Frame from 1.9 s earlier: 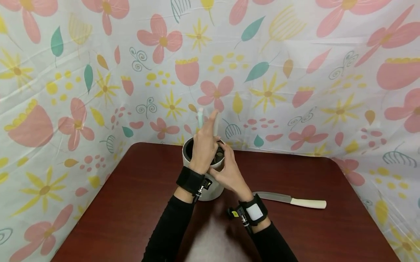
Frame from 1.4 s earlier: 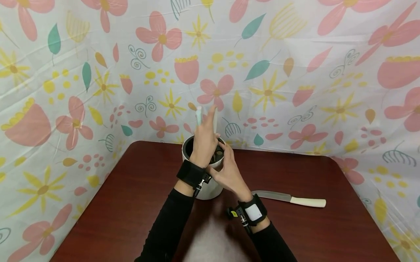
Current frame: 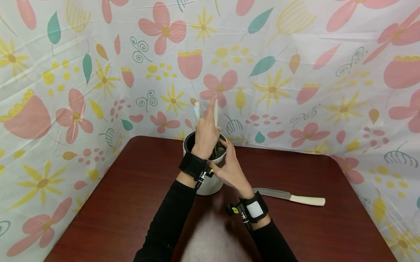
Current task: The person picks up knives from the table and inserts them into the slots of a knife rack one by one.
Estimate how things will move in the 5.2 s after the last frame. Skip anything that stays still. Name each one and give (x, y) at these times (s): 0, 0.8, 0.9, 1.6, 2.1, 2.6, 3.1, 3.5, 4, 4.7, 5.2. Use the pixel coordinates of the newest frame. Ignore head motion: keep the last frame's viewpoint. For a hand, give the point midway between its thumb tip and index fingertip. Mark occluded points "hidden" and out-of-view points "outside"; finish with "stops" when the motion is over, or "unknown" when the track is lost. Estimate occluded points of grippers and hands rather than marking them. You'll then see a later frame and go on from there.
light blue-handled knife: (198, 113) (201, 115) (201, 116) (209, 117) (208, 127) stops
left hand: (223, 111) (227, 114) (228, 115) (229, 124) (226, 135) (224, 154) (226, 175) (227, 191) (237, 201) (249, 212) (262, 224)
right hand: (221, 151) (220, 154) (220, 154) (224, 153) (235, 154) (247, 163) (264, 177) (266, 188) (275, 189) (301, 177) (312, 178)

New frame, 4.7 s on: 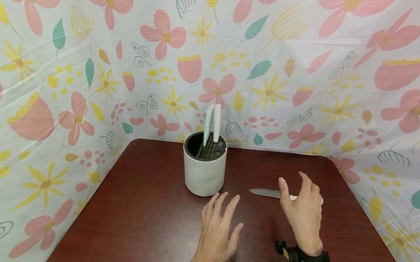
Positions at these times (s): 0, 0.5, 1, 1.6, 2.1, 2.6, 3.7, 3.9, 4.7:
cream-handled knife: (279, 194) (279, 194) (286, 198) (286, 197) (288, 198) hidden (296, 201) (294, 199) (296, 189)
left hand: (248, 210) (261, 222) (261, 224) (264, 228) (269, 235) (272, 241) (271, 241) (270, 240) (266, 225)
right hand: (297, 176) (309, 177) (312, 183) (314, 187) (323, 194) unknown

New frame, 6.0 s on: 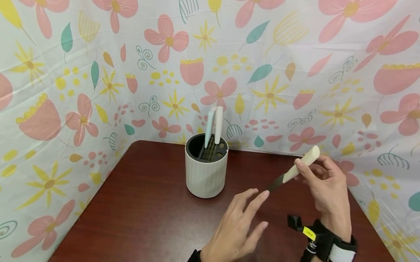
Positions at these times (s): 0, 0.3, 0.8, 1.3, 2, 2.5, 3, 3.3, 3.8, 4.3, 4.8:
cream-handled knife: (283, 178) (276, 179) (265, 182) (257, 183) (247, 185) (240, 180) (231, 180) (224, 179) (213, 183) (208, 177) (206, 168)
left hand: (273, 209) (272, 204) (268, 195) (265, 189) (259, 187) (250, 187) (239, 182) (229, 181) (222, 174) (215, 165) (211, 160)
right hand: (306, 159) (295, 159) (280, 162) (267, 165) (253, 170) (243, 175) (233, 178) (228, 179) (233, 162) (229, 153) (228, 153)

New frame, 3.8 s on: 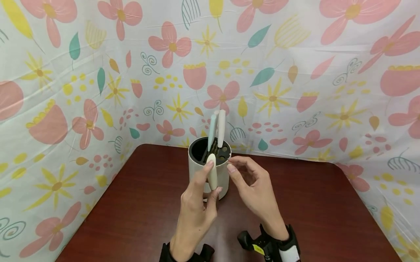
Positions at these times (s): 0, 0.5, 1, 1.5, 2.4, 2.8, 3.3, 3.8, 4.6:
cream-handled knife: (214, 186) (208, 179) (205, 170) (204, 157) (208, 144) (210, 144) (212, 143) (213, 143) (216, 146)
left hand: (223, 177) (215, 168) (210, 163) (209, 151) (214, 138) (216, 137) (219, 136) (220, 136) (223, 138)
right hand: (234, 165) (231, 156) (231, 156) (227, 156) stops

